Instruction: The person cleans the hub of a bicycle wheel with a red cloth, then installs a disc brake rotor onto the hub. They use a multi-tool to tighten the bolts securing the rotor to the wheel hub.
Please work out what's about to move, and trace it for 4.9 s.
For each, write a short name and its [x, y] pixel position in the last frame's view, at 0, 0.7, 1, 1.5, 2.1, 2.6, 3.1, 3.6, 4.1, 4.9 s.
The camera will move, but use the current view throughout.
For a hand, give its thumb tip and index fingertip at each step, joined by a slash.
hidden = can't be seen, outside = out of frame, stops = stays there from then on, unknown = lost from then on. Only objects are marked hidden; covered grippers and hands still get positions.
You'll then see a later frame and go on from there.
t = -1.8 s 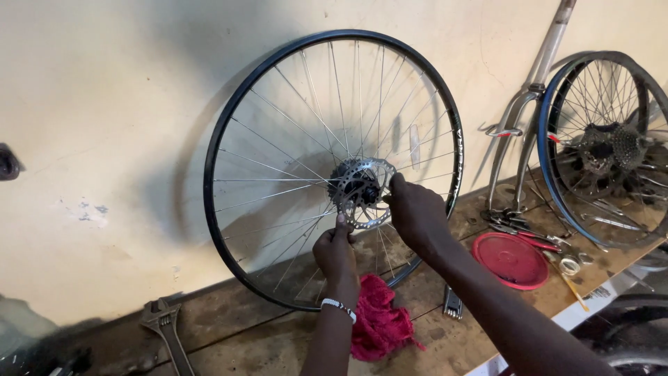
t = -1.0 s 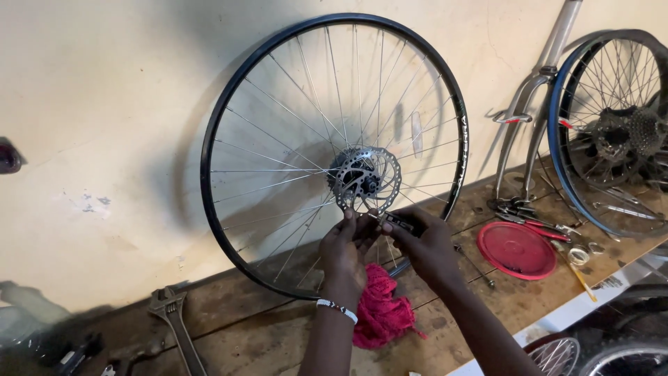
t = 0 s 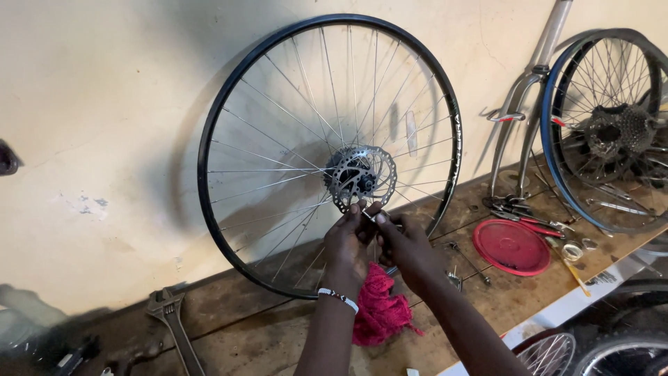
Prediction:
black folding multi-tool: [388, 223] [392, 210] [388, 205] [385, 203] [385, 195] [377, 205] [373, 206] [374, 202] [376, 210] [370, 211]
left hand: [354, 202]/[363, 202] [359, 196]/[366, 196] [359, 192]/[367, 194] [360, 193]/[364, 194] [361, 194]/[365, 203] [364, 193]/[370, 196] [361, 208]/[375, 219] [363, 191]/[371, 199] [366, 194]/[370, 213] [359, 183]/[370, 195]
right hand: [381, 217]/[379, 225] [373, 208]/[383, 208] [370, 202]/[379, 204] [369, 197]/[380, 201] [371, 191]/[386, 196] [363, 203]/[379, 205] [373, 196]/[373, 220] [364, 189]/[376, 206] [376, 190]/[386, 203] [376, 188]/[382, 211]

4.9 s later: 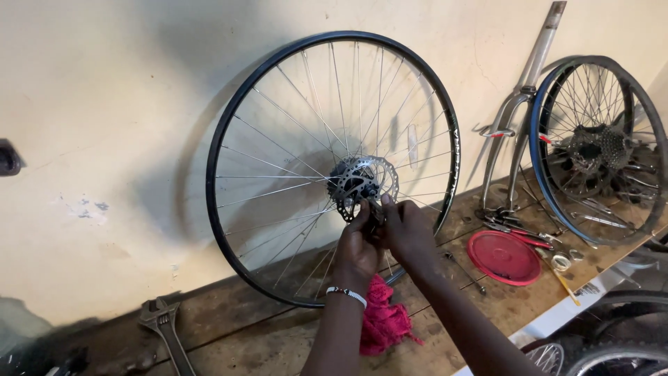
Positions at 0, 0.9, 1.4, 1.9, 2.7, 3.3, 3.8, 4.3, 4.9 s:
left hand: [367, 190]/[378, 202] [365, 202]/[378, 210] [363, 204]/[374, 219] [360, 198]/[372, 221] [367, 200]/[381, 213] [359, 199]/[378, 213] [354, 191]/[372, 211] [362, 193]/[375, 202] [372, 204]/[380, 218]
right hand: [385, 196]/[388, 218] [382, 198]/[383, 233] [379, 203]/[381, 207] [380, 207]/[389, 207] [385, 203]/[380, 222] [384, 204]/[377, 226] [384, 204]/[378, 226] [374, 212]/[389, 212] [382, 194]/[381, 228]

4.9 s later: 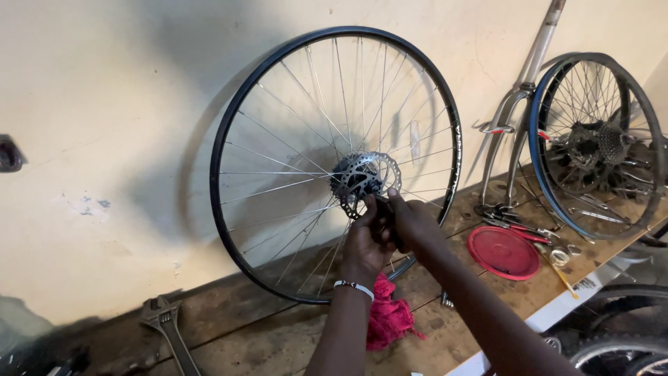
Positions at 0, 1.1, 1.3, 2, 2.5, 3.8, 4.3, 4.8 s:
black folding multi-tool: [387, 214] [387, 208] [394, 215] [425, 257] [505, 297] [546, 266] [544, 258] [526, 257]
small rotor bolt: hidden hidden hidden hidden hidden [510, 257] [508, 257] [492, 258]
left hand: [375, 200]/[383, 214] [363, 191]/[380, 202] [360, 198]/[380, 209] [416, 241]/[421, 248] [495, 279]/[496, 283] [514, 254]/[510, 253] [507, 253]/[508, 258] [493, 255]/[489, 258]
right hand: [386, 190]/[384, 224] [394, 200]/[384, 213] [393, 200]/[383, 215] [421, 248]/[422, 258] [503, 279]/[499, 292] [544, 262]/[541, 267] [539, 255]/[534, 251] [520, 257]/[515, 249]

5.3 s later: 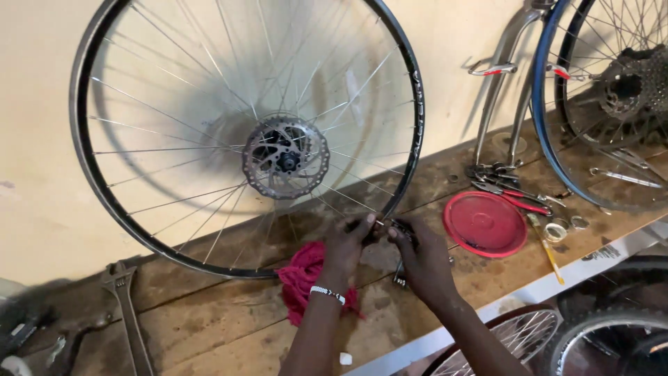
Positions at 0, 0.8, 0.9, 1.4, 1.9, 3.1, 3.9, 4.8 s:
black folding multi-tool: [402, 230] [305, 191] [306, 191] [289, 188] [285, 185] [265, 194] [277, 198] [265, 192]
small rotor bolt: [377, 221] [293, 175] [295, 175] hidden hidden hidden hidden hidden
left hand: [376, 213]/[377, 218] [291, 176]/[300, 175] [292, 176]/[300, 175] [290, 172]/[298, 178] [273, 179]/[278, 180] [267, 174]/[282, 181] [281, 188]/[285, 189] [270, 185]/[285, 189]
right hand: [392, 228]/[392, 217] [287, 197]/[303, 189] [287, 196]/[304, 188] [275, 195]/[290, 187] [264, 186]/[290, 186] [225, 196]/[276, 206] [258, 194]/[294, 210] [259, 180]/[278, 210]

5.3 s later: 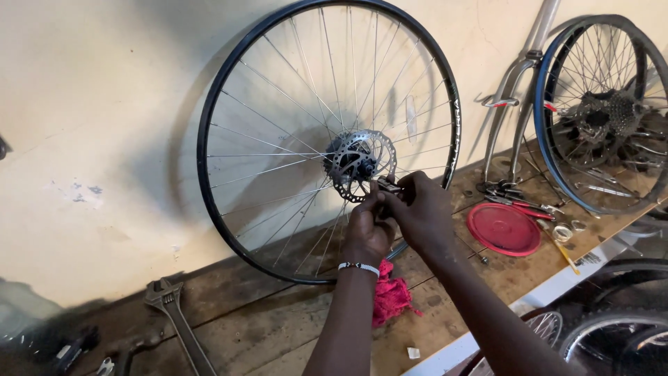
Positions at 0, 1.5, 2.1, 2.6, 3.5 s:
left hand: [382, 182]/[381, 185] [376, 186]/[394, 197] [374, 188]/[382, 194] [374, 183]/[378, 191] [377, 192]/[387, 191]
right hand: [384, 192]/[402, 188] [398, 189]/[395, 203] [386, 176]/[397, 208] [376, 199]/[396, 201] [372, 193]/[394, 208]

